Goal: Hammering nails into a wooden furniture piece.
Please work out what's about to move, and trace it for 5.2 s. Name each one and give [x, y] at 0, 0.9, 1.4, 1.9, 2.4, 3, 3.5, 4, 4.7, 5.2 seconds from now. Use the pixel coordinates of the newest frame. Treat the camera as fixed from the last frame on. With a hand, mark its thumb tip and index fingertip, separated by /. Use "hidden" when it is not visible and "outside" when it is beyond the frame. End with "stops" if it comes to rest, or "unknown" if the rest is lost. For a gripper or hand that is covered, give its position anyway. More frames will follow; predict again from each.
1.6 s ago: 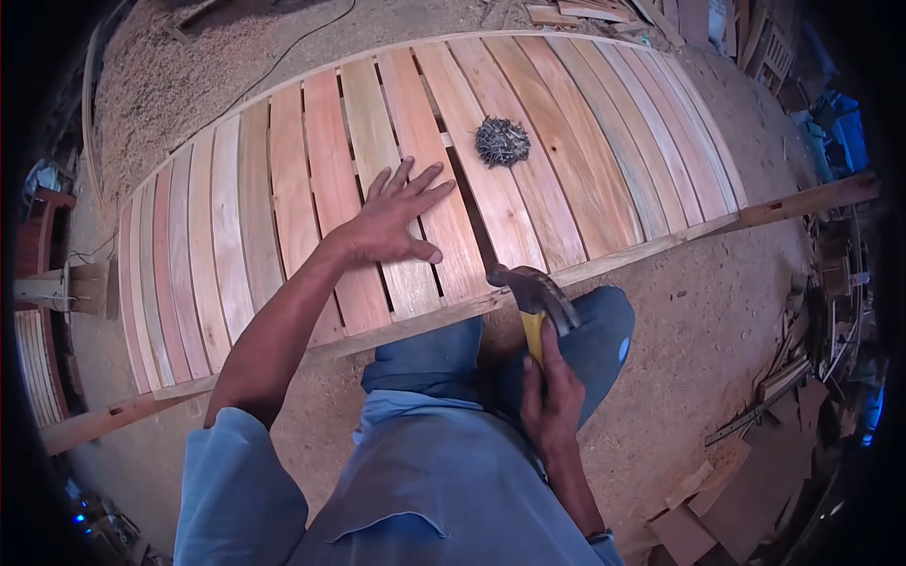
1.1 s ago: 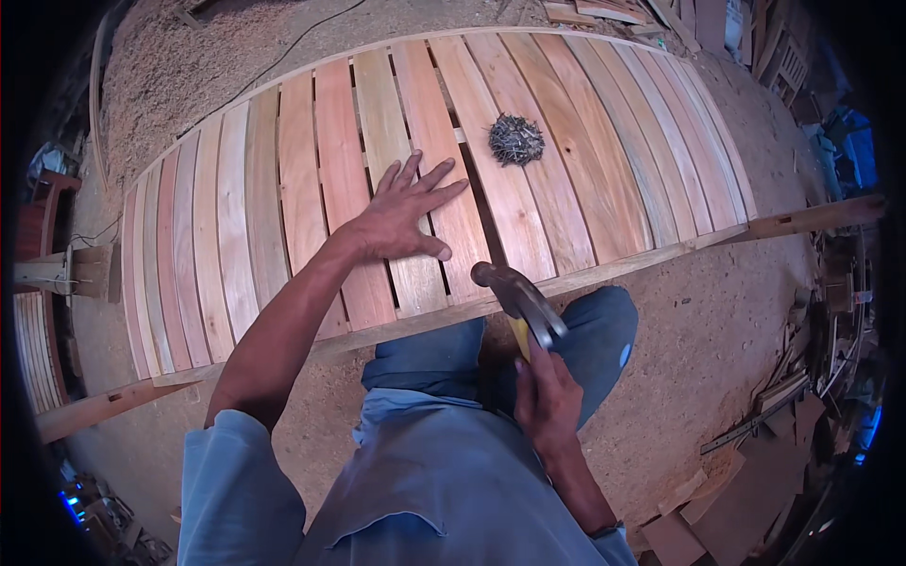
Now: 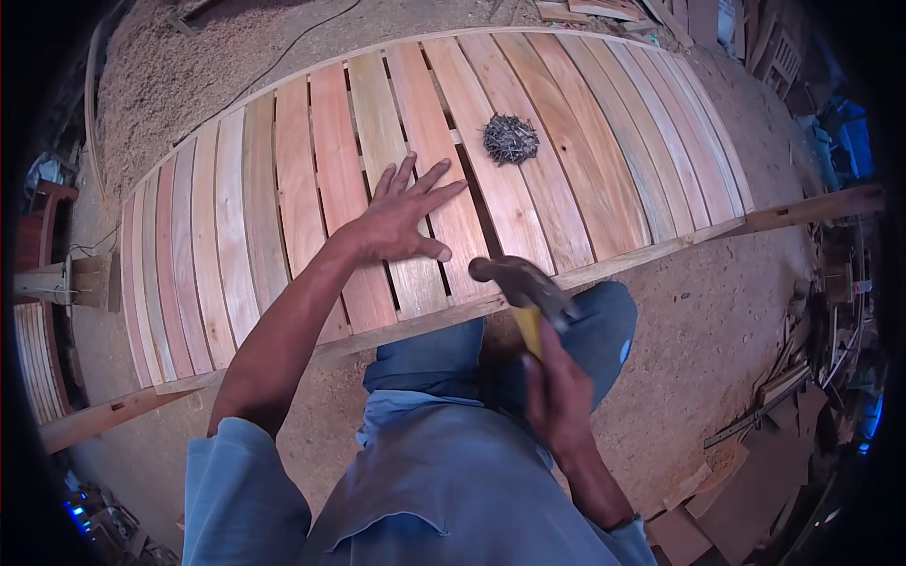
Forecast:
claw hammer with yellow handle: [528, 318] [490, 322] [592, 397] [597, 394] [593, 392] [600, 385] [600, 346] [565, 314] [601, 360] [583, 370]
small steel nail: hidden hidden hidden [498, 80] [488, 112] [512, 149] [512, 271] [516, 270] hidden hidden
left hand: [445, 261]/[464, 181] [450, 244]/[461, 178] [487, 107]/[486, 110] [511, 76]/[503, 84] [493, 94]/[489, 104] [507, 162]/[510, 151] [518, 274]/[521, 267] [513, 278]/[520, 271] [500, 276]/[519, 266] [498, 265]/[526, 210]
right hand: [529, 362]/[540, 315] [500, 372]/[505, 330] [573, 422]/[599, 396] [580, 418]/[608, 393] [579, 417]/[607, 393] [584, 410]/[611, 386] [580, 382]/[625, 343] [559, 368]/[579, 321] [582, 398]/[615, 361] [568, 404]/[597, 372]

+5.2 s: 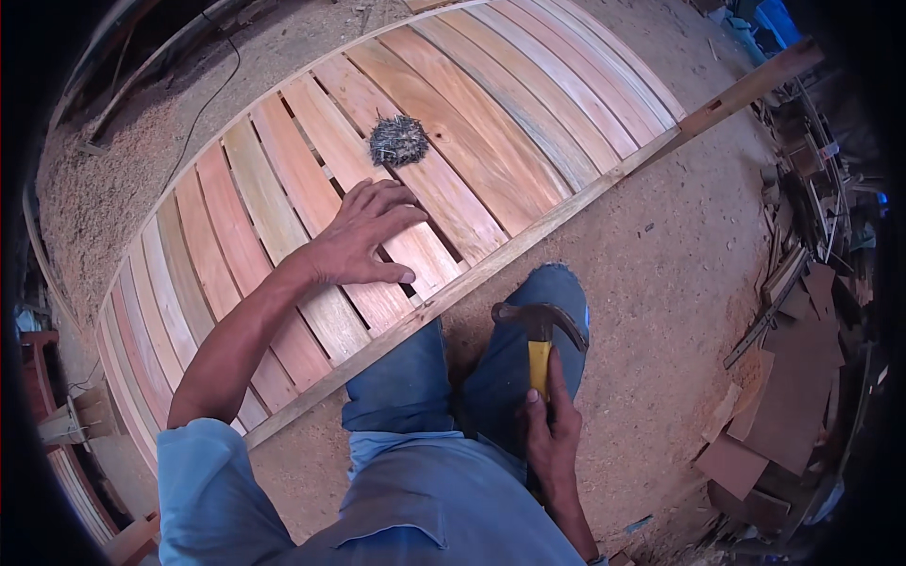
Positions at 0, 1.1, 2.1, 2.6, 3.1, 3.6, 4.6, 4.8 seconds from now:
claw hammer with yellow handle: [539, 354] [518, 324] [510, 290] [507, 309] [537, 340] [570, 329] [462, 328] [487, 343]
left hand: [411, 281]/[423, 216] [404, 287]/[427, 224] [402, 286]/[431, 229] [402, 286]/[430, 230] [401, 288]/[428, 232] [402, 286]/[431, 233] [404, 285]/[429, 228] [404, 281]/[430, 222]
right hand: [535, 393]/[555, 350] [517, 368]/[535, 320] [512, 327]/[527, 282] [512, 353]/[520, 301] [506, 375]/[526, 324] [543, 368]/[607, 311] [475, 375]/[480, 330] [471, 374]/[485, 330]

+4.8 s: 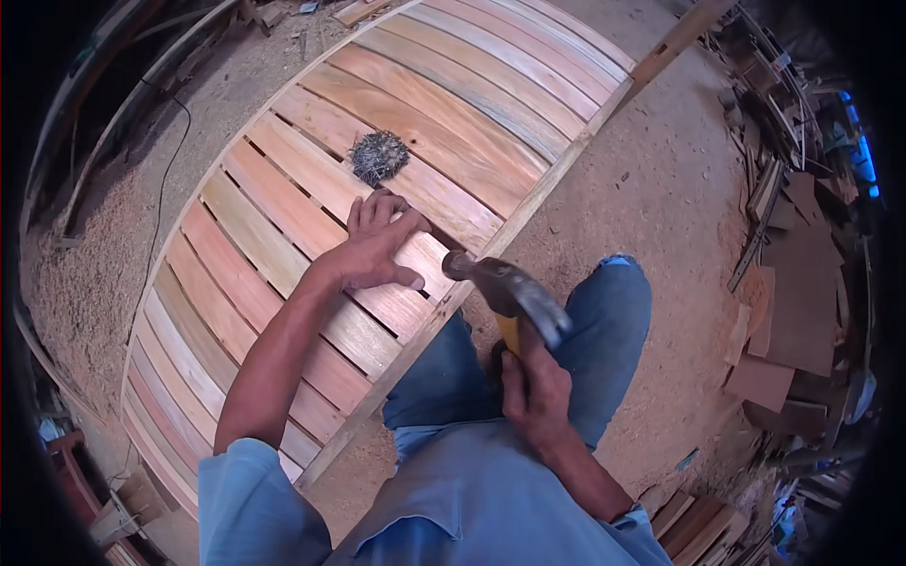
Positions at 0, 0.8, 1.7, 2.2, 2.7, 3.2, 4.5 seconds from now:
claw hammer with yellow handle: [508, 324] [626, 260] [632, 213] [614, 202] [576, 194] [568, 194] [569, 203]
clump of steel nails: [378, 156] [380, 155] [438, 99] [291, 252] [281, 258] stops
left hand: [416, 289]/[424, 228] [394, 180]/[351, 125] [434, 95]/[398, 96] [261, 243]/[280, 243] [245, 258]/[257, 269] [260, 259]/[258, 260] [251, 259]/[243, 255]
right hand: [501, 356]/[504, 312] [628, 293]/[639, 255] [637, 238]/[637, 212] [625, 226]/[619, 201] [593, 221]/[585, 185] [579, 222]/[581, 185] [580, 232]/[581, 192]

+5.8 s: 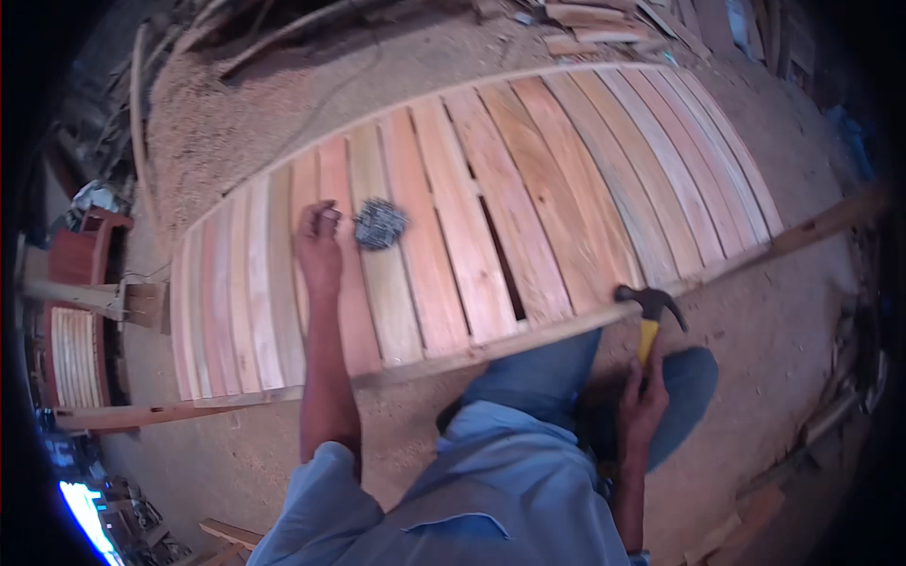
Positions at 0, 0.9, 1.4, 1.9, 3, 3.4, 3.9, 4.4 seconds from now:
claw hammer with yellow handle: [648, 331] [582, 339] [575, 342] [614, 351] [594, 346] [586, 347] [605, 345] [597, 387]
small steel nail: [335, 214] [534, 316] [526, 319] hidden hidden hidden hidden hidden
left hand: [333, 213]/[331, 203] [532, 323]/[533, 315] [532, 326]/[530, 318] [530, 320]/[533, 311] [532, 294]/[548, 264] stops
right hand: [640, 363]/[662, 332] [583, 386]/[594, 340] [584, 397]/[589, 349] [610, 395]/[628, 349] [590, 394]/[609, 346] [587, 389]/[598, 345] [596, 387]/[616, 342] [581, 405]/[587, 374]

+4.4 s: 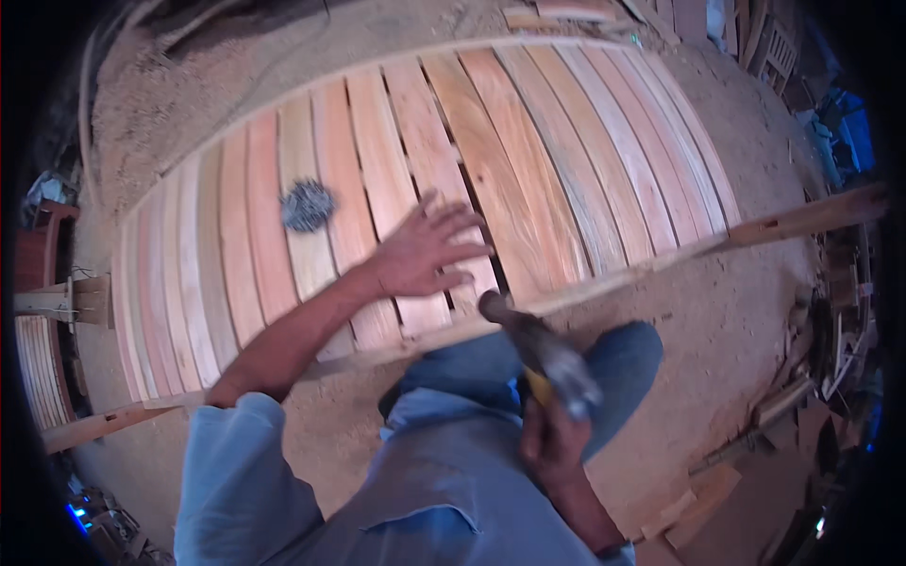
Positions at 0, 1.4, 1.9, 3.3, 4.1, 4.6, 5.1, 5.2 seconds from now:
claw hammer with yellow handle: [539, 382] [579, 334] [575, 332] [577, 337] [620, 327] [675, 343] [724, 329] [741, 318]
clump of steel nails: [306, 205] [316, 187] [397, 206] [413, 198] [440, 202] [460, 205] stops
small steel nail: hidden hidden hidden hidden [482, 180] [718, 201] [702, 212] [702, 214]
left hand: [467, 279]/[488, 248] [320, 181]/[325, 162] [399, 171]/[398, 197] [419, 221]/[411, 203] [484, 177]/[482, 167] [720, 203]/[717, 199] [702, 211]/[701, 210] [702, 213]/[699, 211]
right hand: [524, 400]/[528, 370] [569, 371]/[592, 339] [564, 368]/[589, 333] [568, 377]/[590, 337] [612, 359]/[631, 328] [660, 362]/[675, 348] [703, 349]/[731, 339] [719, 336]/[749, 328]

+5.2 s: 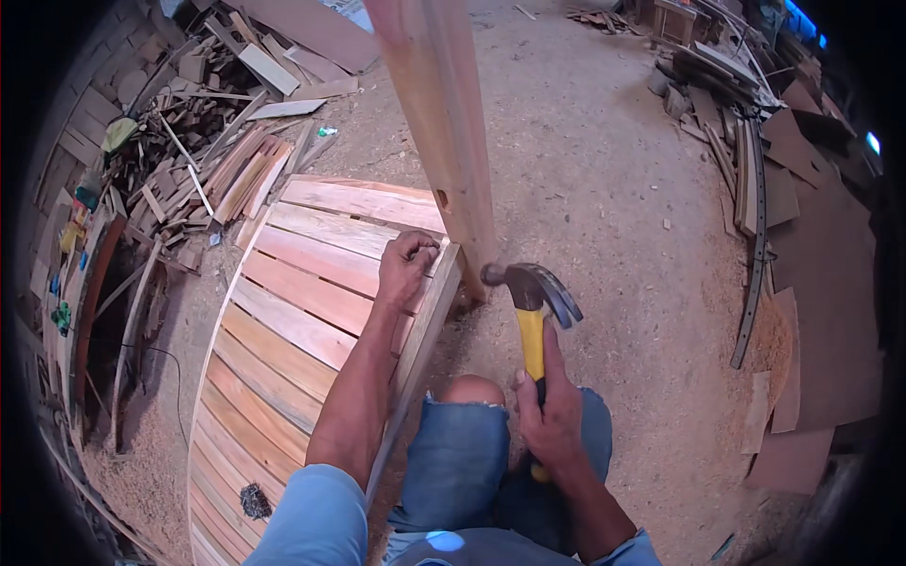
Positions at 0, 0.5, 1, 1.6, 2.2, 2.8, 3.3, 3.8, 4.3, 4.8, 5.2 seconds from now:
claw hammer with yellow handle: [531, 325] [475, 265] [467, 262] [522, 316] [528, 340] [531, 332] [527, 327] [531, 329] [517, 332] [525, 334] [505, 296]
small steel nail: [435, 249] [454, 247] [455, 250] hidden hidden hidden hidden hidden hidden hidden hidden
left hand: [432, 251]/[431, 250] [452, 255]/[452, 251] [455, 256]/[454, 251] [431, 277]/[423, 227] [429, 272]/[423, 233] [429, 280]/[426, 237] [432, 281]/[428, 239] [435, 279]/[428, 236] [425, 277]/[421, 236] [430, 278]/[427, 239] [432, 274]/[427, 236]
right hand: [523, 375]/[552, 320] [481, 310]/[487, 262] [473, 308]/[475, 262] [517, 357]/[539, 317] [521, 373]/[539, 342] [525, 359]/[546, 332] [517, 360]/[540, 327] [524, 363]/[542, 328] [508, 366]/[531, 331] [516, 368]/[538, 329] [488, 325]/[491, 288]

